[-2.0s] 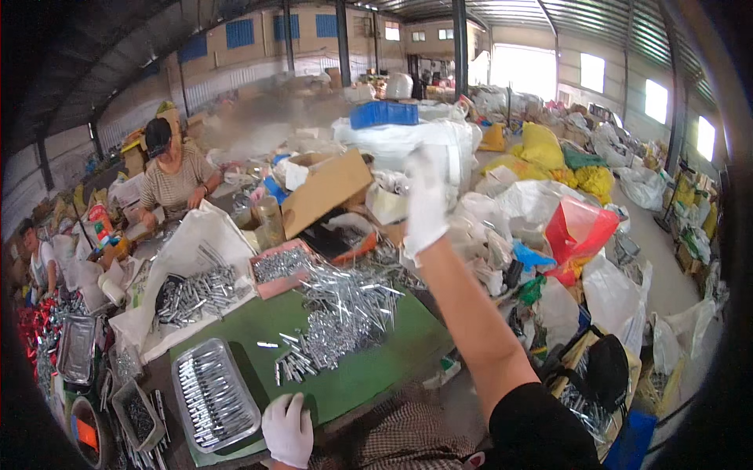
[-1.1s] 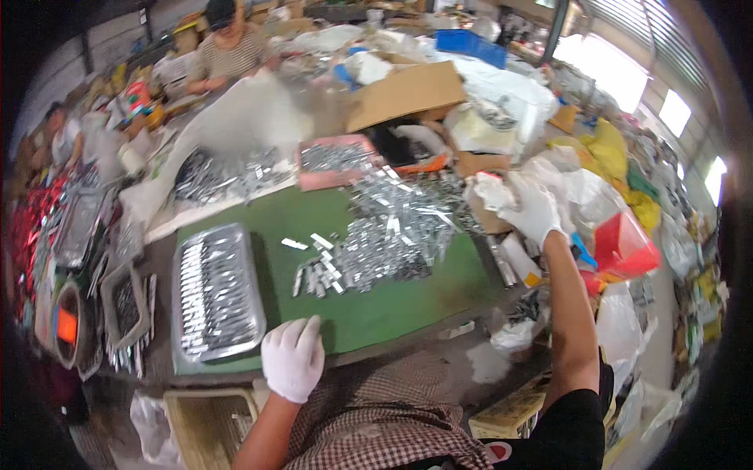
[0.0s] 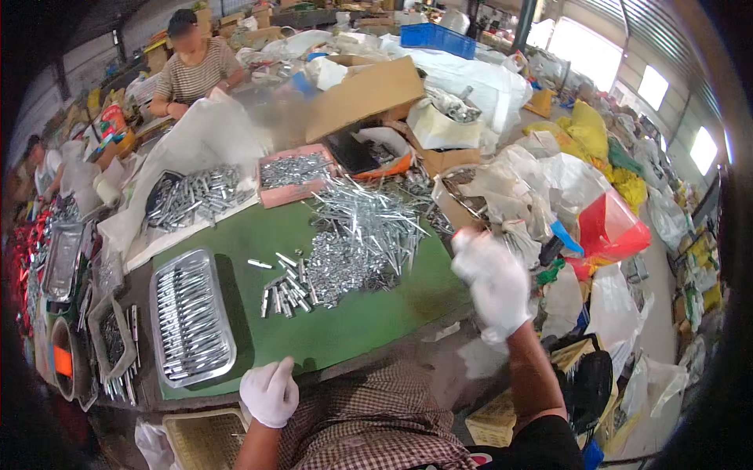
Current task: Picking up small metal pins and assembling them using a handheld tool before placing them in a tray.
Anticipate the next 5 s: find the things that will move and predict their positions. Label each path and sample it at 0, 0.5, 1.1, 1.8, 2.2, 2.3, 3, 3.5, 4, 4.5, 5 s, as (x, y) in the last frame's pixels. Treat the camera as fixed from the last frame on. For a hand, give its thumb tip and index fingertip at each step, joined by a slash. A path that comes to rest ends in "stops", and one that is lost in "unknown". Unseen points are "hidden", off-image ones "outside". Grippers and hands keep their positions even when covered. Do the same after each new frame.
crumpled white and red rag: (466, 240) (475, 182) (488, 189) (503, 198) stops
left hand: (286, 375)/(291, 360) (285, 343)/(291, 321) (294, 261)/(296, 247) (352, 342)/(349, 332) (349, 343)/(352, 325) (349, 343)/(351, 326) (353, 337)/(345, 332) (356, 339)/(349, 329) (354, 339)/(348, 328) (349, 340)/(344, 334) (344, 347)/(339, 340)
right hand: (478, 267)/(469, 254) (477, 224)/(475, 209) (417, 293)/(416, 287) (420, 293)/(421, 286) (421, 292)/(420, 285) (421, 292)/(420, 285) (421, 289)/(423, 283) (421, 287)/(423, 281) (422, 288)/(424, 282) (421, 290)/(420, 287) (390, 230)/(384, 224)

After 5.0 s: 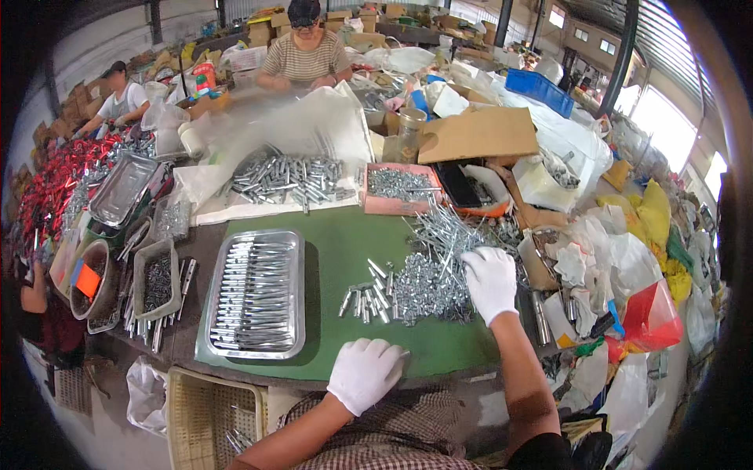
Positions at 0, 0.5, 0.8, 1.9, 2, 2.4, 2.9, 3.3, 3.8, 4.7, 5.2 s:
thin metal pin: hidden hidden (436, 191) (454, 322) (456, 337) (431, 353) (424, 355) stops
left hand: (397, 363)/(395, 356) (402, 361)/(399, 352) (415, 360)/(405, 357) (414, 358)/(407, 355) (414, 358)/(407, 356) (413, 363)/(406, 359) (407, 363)/(403, 354) (405, 361)/(401, 353) (405, 360)/(400, 353) (402, 360)/(400, 351) (393, 360)/(394, 353)
right hand: (468, 267)/(465, 260) (417, 202)/(433, 184) (452, 197)/(455, 193) (481, 297)/(481, 292) (476, 329)/(472, 324) (445, 357)/(440, 348) (439, 356)/(435, 347) (438, 357)/(434, 348) (441, 353)/(438, 345) (626, 231)/(630, 206) (448, 351)/(441, 347)

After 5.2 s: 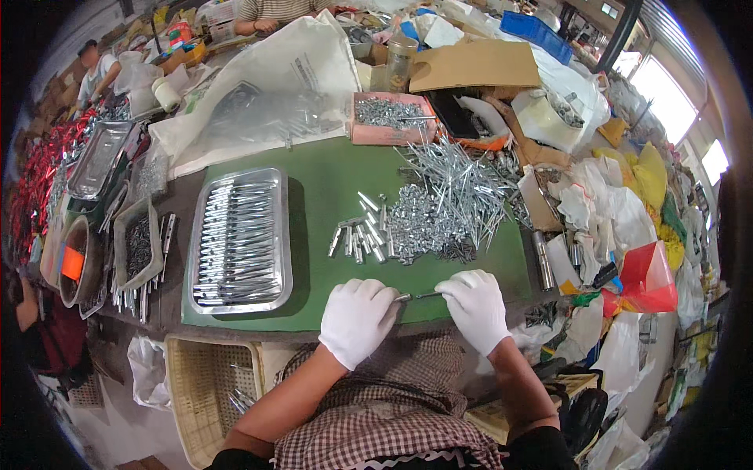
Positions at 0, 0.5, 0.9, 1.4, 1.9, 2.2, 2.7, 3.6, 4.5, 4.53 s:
cylindrical metal hand tool: (544, 260) (544, 260) (544, 260) (544, 260) (544, 260) (544, 260) (544, 260) (544, 260) (446, 291) (442, 297)
left hand: (392, 305)/(393, 298) (394, 309)/(397, 300) (388, 305)/(386, 302) (409, 306)/(399, 300) (411, 308)/(402, 304) (410, 304)/(401, 302) (410, 306)/(400, 303) (404, 303)/(400, 292) (396, 304)/(393, 295) (393, 304)/(392, 295)
right hand: (450, 295)/(443, 290) (436, 296)/(432, 292) (451, 254)/(452, 250) (438, 281)/(432, 277) (425, 293)/(422, 280) (419, 294)/(414, 286) (428, 309)/(417, 285) (421, 302)/(415, 288) (469, 307)/(478, 266) (448, 322)/(451, 281)

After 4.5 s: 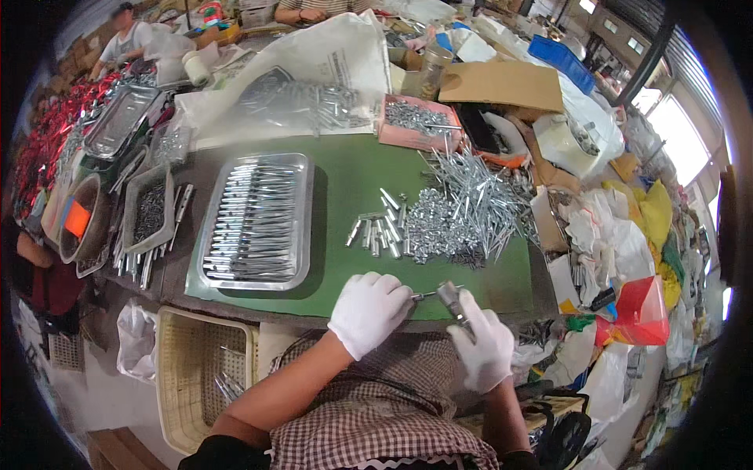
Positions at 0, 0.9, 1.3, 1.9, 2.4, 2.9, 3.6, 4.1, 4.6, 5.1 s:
cylindrical metal hand tool: (454, 304) (524, 289) (547, 283) stops
short silver metal sleeve: (416, 296) (428, 305) (353, 282) (243, 240) hidden hidden hidden hidden hidden hidden
thin metal pin: (431, 294) (449, 301) hidden hidden hidden hidden hidden hidden hidden hidden
short silver metal sleeve: hidden hidden hidden hidden hidden hidden (368, 118) (432, 303) stops
thin metal pin: hidden hidden hidden (474, 269) (468, 280) (448, 271) (458, 277) (446, 296) (448, 306) (445, 305)
left hand: (406, 305)/(406, 296) (423, 312)/(423, 304) (350, 284)/(352, 278) (241, 248)/(242, 244) (284, 252)/(281, 236) (339, 174)/(340, 173) (359, 130)/(358, 121) (426, 313)/(423, 303) (423, 312)/(421, 300) (415, 313)/(422, 304)
right hand: (455, 330)/(464, 290) (535, 278)/(547, 263) (506, 237)/(512, 238) (475, 278)/(475, 269) (463, 286)/(467, 276) (456, 281)/(459, 276) (459, 283)/(460, 279) (461, 302)/(459, 297) (457, 309)/(456, 306) (458, 309)/(455, 304)

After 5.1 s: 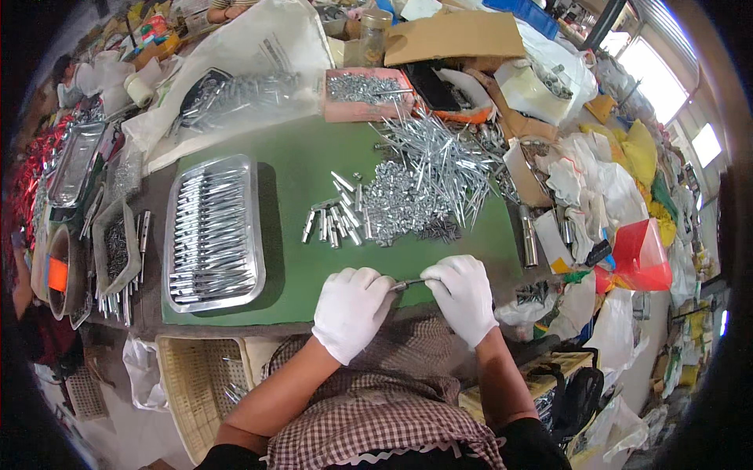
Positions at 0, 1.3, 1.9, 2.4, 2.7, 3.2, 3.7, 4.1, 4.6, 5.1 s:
cylindrical metal hand tool: (528, 236) (528, 236) (528, 236) (528, 236) (528, 236) hidden hidden hidden hidden (436, 283)
thin metal pin: (415, 281) (425, 275) (419, 279) hidden hidden hidden hidden hidden (428, 271) (430, 266)
left hand: (385, 296)/(389, 285) (386, 296)/(387, 288) (390, 296)/(389, 288) (384, 290)/(379, 293) (400, 293)/(396, 289) (403, 290)/(396, 287) (404, 289)/(395, 288) (405, 291)/(396, 287) (406, 287)/(396, 285) (393, 287)/(389, 281)
right hand: (431, 283)/(427, 278) (449, 242)/(450, 241) (430, 260)/(429, 255) (404, 284)/(397, 273) (416, 288)/(413, 281) (421, 295)/(413, 276) (418, 289)/(412, 275) (425, 277)/(423, 265) (522, 237)/(537, 212) (438, 308)/(443, 266)

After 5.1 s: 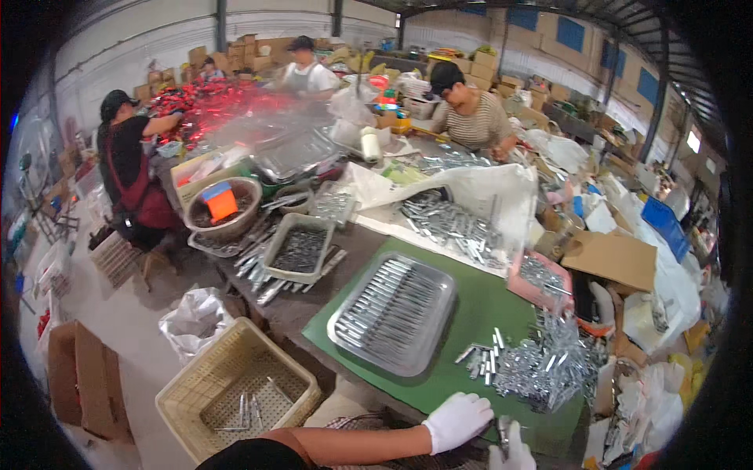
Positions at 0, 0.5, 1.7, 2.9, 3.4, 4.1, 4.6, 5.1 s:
cylindrical metal hand tool: (505, 435) (500, 434) (586, 429) (586, 429) (586, 429) (586, 429) (586, 429) hidden
short silver metal sleeve: (488, 419) (485, 419) (489, 424) (371, 323) hidden hidden hidden hidden
short silver metal sleeve: hidden hidden hidden hidden hidden (493, 335) (491, 393) (490, 419)
left hand: (476, 423)/(476, 418) (478, 424)/(475, 418) (479, 427)/(481, 421) (370, 321)/(363, 318) (390, 323)/(390, 309) (485, 329)/(490, 329) (473, 396)/(479, 392) (481, 423)/(482, 416)
right hand: (491, 453)/(515, 426) (482, 449)/(507, 427) (532, 421)/(537, 412) (540, 423)/(544, 415) (536, 422)/(540, 414) (529, 422)/(535, 414) (549, 387)/(553, 379) (552, 300)/(566, 299)

